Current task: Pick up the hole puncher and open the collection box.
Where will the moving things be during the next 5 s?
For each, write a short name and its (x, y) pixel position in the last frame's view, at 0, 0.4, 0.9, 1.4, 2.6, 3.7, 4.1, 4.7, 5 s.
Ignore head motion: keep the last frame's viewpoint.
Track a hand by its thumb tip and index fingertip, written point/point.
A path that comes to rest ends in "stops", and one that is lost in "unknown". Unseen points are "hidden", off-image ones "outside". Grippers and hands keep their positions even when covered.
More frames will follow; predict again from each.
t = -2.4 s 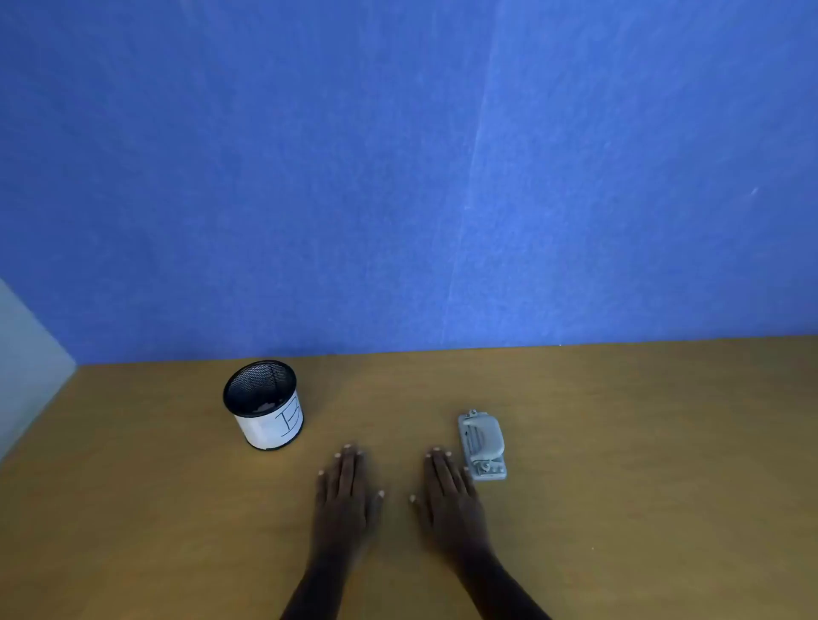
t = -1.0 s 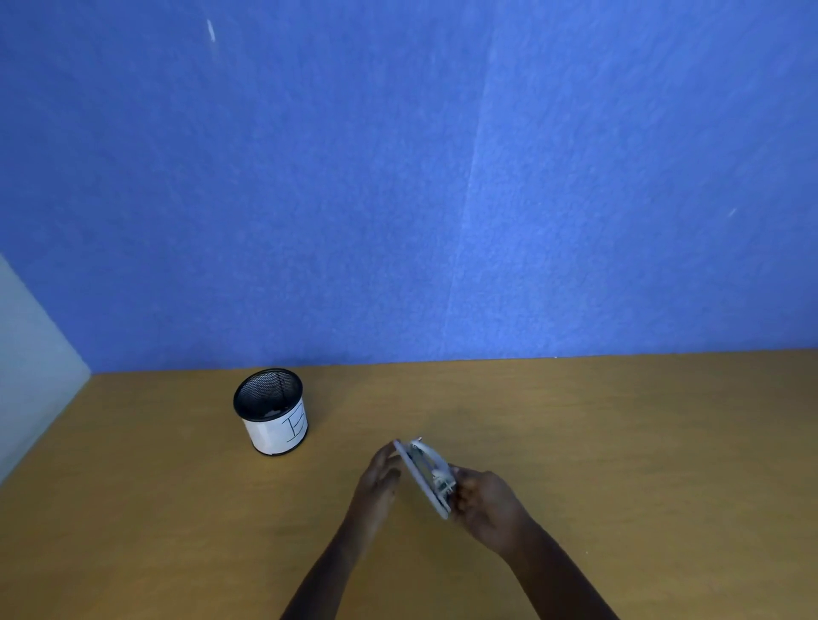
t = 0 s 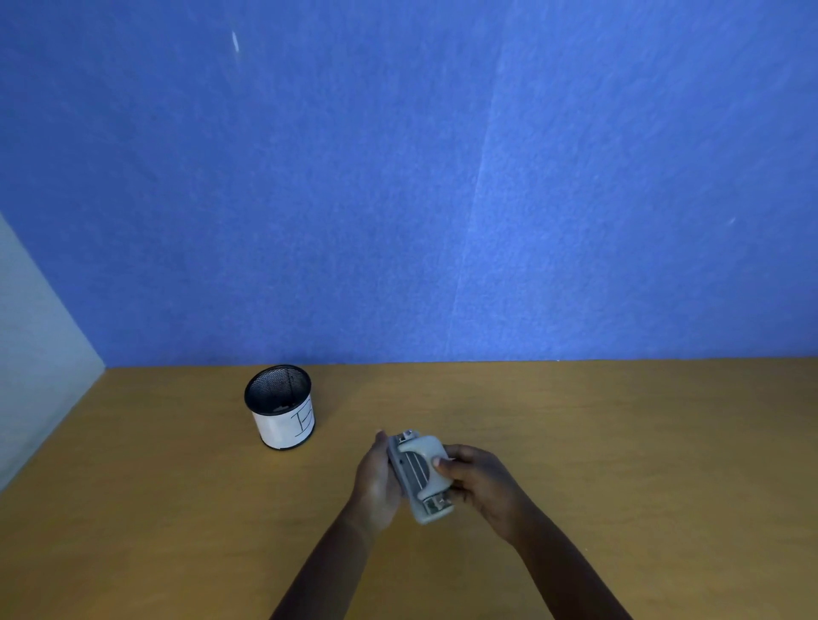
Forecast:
grey hole puncher: (421, 477) (418, 482) (415, 480) (419, 491) (395, 458) (434, 433) (437, 426) (422, 440) (415, 452)
left hand: (382, 425)/(423, 440) (382, 439)/(416, 449) (376, 435)/(424, 451) (390, 441)/(429, 465) (355, 428)/(395, 426) (418, 442)/(441, 432) (414, 437)/(439, 426) (399, 428)/(431, 418) (390, 436)/(426, 427)
right hand: (431, 461)/(422, 458) (423, 465)/(418, 463) (422, 452)/(414, 457) (429, 433)/(433, 460) (427, 469)/(414, 476) (436, 411)/(432, 425) (442, 406)/(434, 419) (432, 422)/(420, 430) (428, 433)/(415, 445)

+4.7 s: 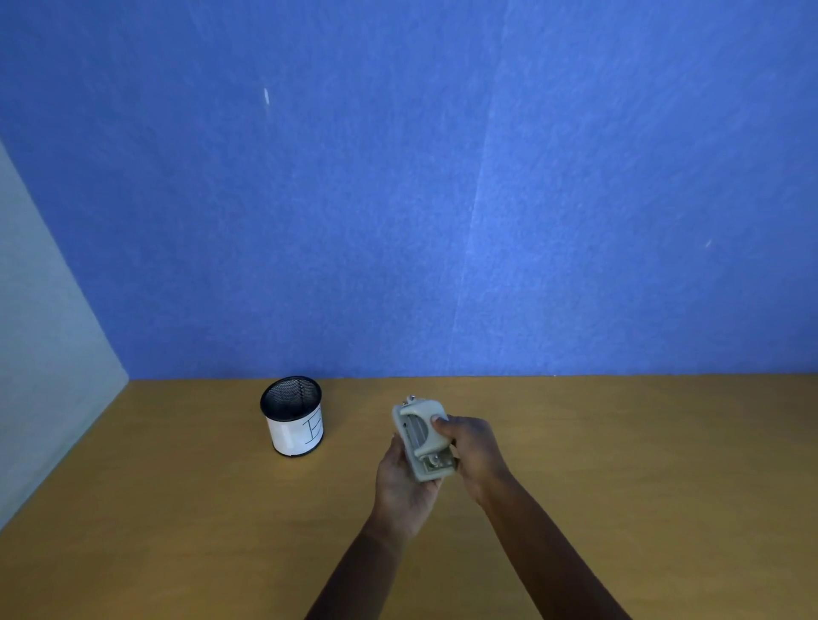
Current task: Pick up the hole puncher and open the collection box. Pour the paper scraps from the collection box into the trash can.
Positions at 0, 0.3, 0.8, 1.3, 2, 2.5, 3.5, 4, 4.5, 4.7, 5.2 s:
grey hole puncher: (424, 438) (419, 449) (443, 423) (459, 422) (484, 471) (485, 478) (486, 469) stops
translucent plastic collection box: hidden hidden (410, 452) (415, 447) (398, 446) (399, 445) (394, 438) (382, 431) (350, 413) (344, 408) (321, 395)
left hand: (403, 431)/(433, 421) (395, 439)/(429, 429) (409, 446)/(438, 429) (391, 430)/(429, 426) (374, 433)/(405, 426) (383, 432)/(407, 425) (384, 429)/(402, 423) (334, 441)/(329, 433) (317, 433)/(249, 416) (318, 431)/(253, 413) (316, 425)/(272, 404)
right hand: (434, 424)/(423, 433) (430, 434)/(419, 446) (455, 423)/(441, 433) (464, 427)/(442, 435) (487, 458)/(488, 476) (490, 466)/(487, 483) (420, 440)/(392, 450) (400, 432)/(375, 441) (366, 413)/(346, 421) (358, 406)/(339, 416) (337, 390)/(321, 400)

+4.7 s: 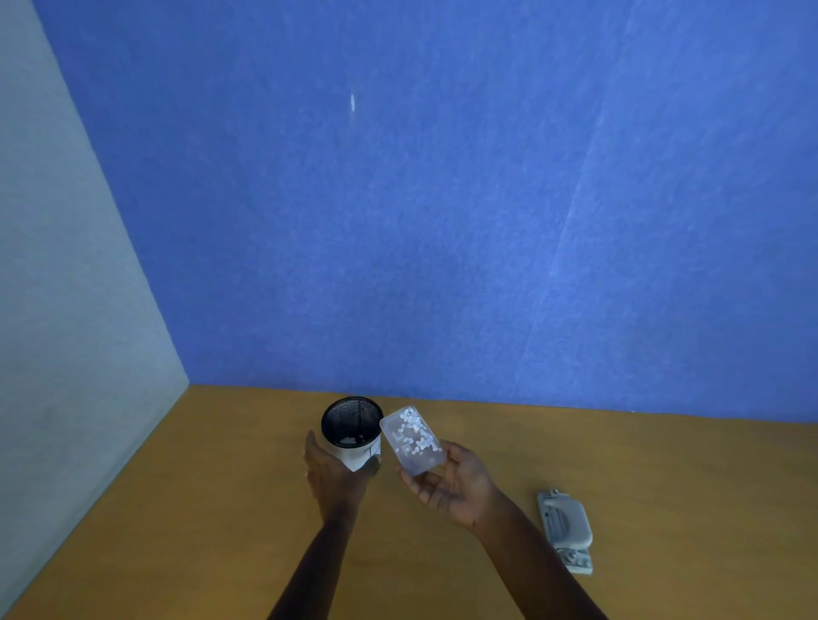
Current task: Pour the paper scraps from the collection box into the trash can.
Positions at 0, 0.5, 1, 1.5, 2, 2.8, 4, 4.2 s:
translucent plastic collection box: (413, 441) (389, 424) (369, 415) (365, 418) (345, 422) (366, 413) (436, 498) (450, 505)
left hand: (380, 460)/(313, 434) (377, 453)/(331, 424) (377, 453)/(331, 424) (381, 445)/(332, 423) (377, 450)/(330, 424) (374, 452)/(328, 422) (418, 468)/(454, 476) (446, 484)/(464, 478)
right hand: (428, 440)/(408, 450) (404, 419)/(389, 430) (381, 403)/(372, 411) (372, 399)/(373, 406) (351, 403)/(366, 414) (385, 395)/(389, 407) (446, 523)/(444, 522) (493, 519)/(490, 535)

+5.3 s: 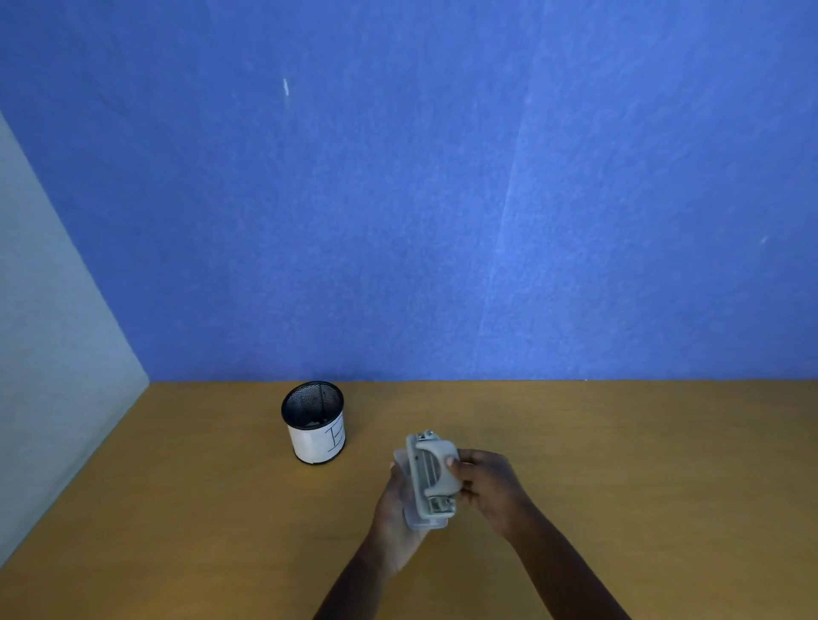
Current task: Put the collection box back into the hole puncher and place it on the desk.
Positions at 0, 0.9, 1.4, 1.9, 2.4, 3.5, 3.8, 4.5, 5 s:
grey hole puncher: (433, 476) (427, 495) (433, 502) (440, 503) (444, 511) (425, 494) (429, 499) (447, 476) (466, 460)
left hand: (410, 448)/(444, 454) (401, 453)/(435, 461) (411, 463)/(435, 474) (424, 462)/(446, 474) (426, 470)/(444, 486) (394, 461)/(411, 467) (400, 467)/(415, 472) (423, 457)/(445, 463) (448, 495)/(453, 486)
right hand: (445, 464)/(439, 462) (437, 487)/(432, 482) (452, 458)/(443, 461) (452, 467)/(447, 463) (454, 478)/(453, 476) (448, 517)/(443, 516) (463, 530)/(448, 520) (467, 500)/(449, 492) (480, 488)/(464, 473)

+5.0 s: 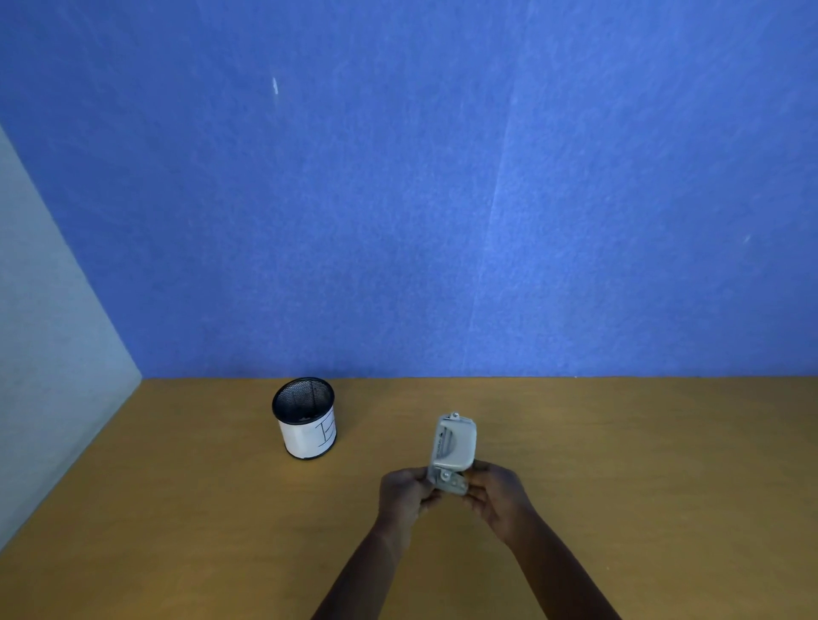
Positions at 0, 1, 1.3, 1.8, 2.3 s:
grey hole puncher: (452, 454) (455, 478) (485, 484) (505, 489) (506, 487)
left hand: (434, 488)/(440, 480) (437, 496)/(447, 498) (424, 492)/(435, 496) (398, 504)/(394, 472) (401, 498)/(386, 460)
right hand: (466, 481)/(451, 467) (464, 463)/(462, 467) (496, 474)/(492, 477) (512, 477)/(511, 482) (515, 476)/(514, 480)

